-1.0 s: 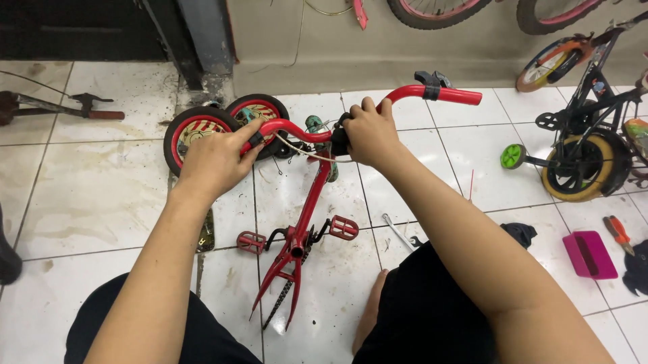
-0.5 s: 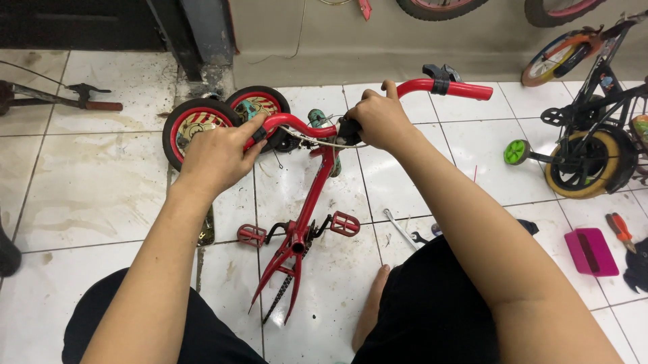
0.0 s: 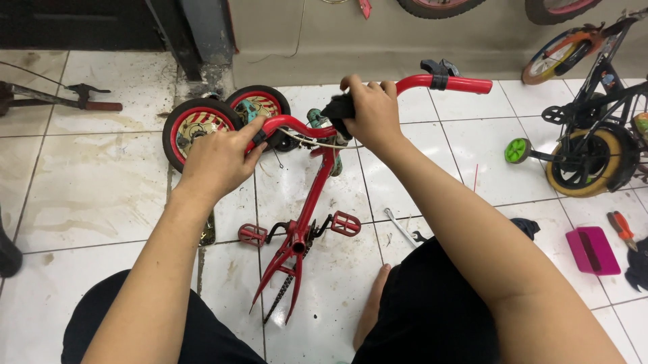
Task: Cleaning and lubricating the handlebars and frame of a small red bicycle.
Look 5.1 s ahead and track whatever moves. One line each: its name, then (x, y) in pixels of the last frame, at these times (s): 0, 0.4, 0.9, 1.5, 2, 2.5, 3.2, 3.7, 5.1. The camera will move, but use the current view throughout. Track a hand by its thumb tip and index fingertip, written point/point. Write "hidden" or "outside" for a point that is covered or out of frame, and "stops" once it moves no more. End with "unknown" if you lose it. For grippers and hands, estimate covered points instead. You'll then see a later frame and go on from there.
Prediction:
small red bicycle frame with handlebars: (323, 172) (324, 174) (325, 176) (322, 175) (320, 181) (315, 186) (316, 180) (313, 188) (317, 173)
black wiping cloth: (339, 111) (324, 140) (282, 117) (280, 122) (324, 129) (376, 162) (325, 161) (316, 173) (321, 173)
left hand: (256, 150)/(260, 120) (259, 152)/(261, 121) (264, 151)/(252, 92) (259, 151)/(248, 96) (254, 156)/(242, 107) (246, 161)/(236, 119) (254, 164)/(248, 130) (259, 166)/(256, 130) (261, 164)/(249, 127)
right hand: (349, 119)/(345, 89) (336, 144)/(322, 130) (291, 128)/(279, 105) (307, 128)/(289, 117) (347, 129)/(339, 128) (382, 156)/(378, 142) (326, 178)/(324, 155) (327, 190)/(321, 171) (312, 183)/(321, 178)

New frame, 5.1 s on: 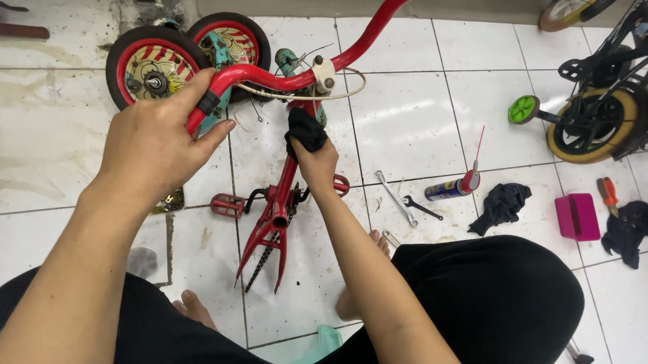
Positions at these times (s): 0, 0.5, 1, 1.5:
small red bicycle frame with handlebars: (300, 136) (298, 136) (294, 141) (289, 158)
black wiping cloth: (305, 129) (310, 127) (287, 168) (273, 211)
left hand: (225, 123)/(206, 70) (233, 125)/(216, 69) (223, 105)/(223, 62) (228, 102)/(228, 62)
right hand: (293, 141)/(305, 135) (301, 135)/(307, 135) (280, 192)/(300, 198) (275, 241)/(285, 215)

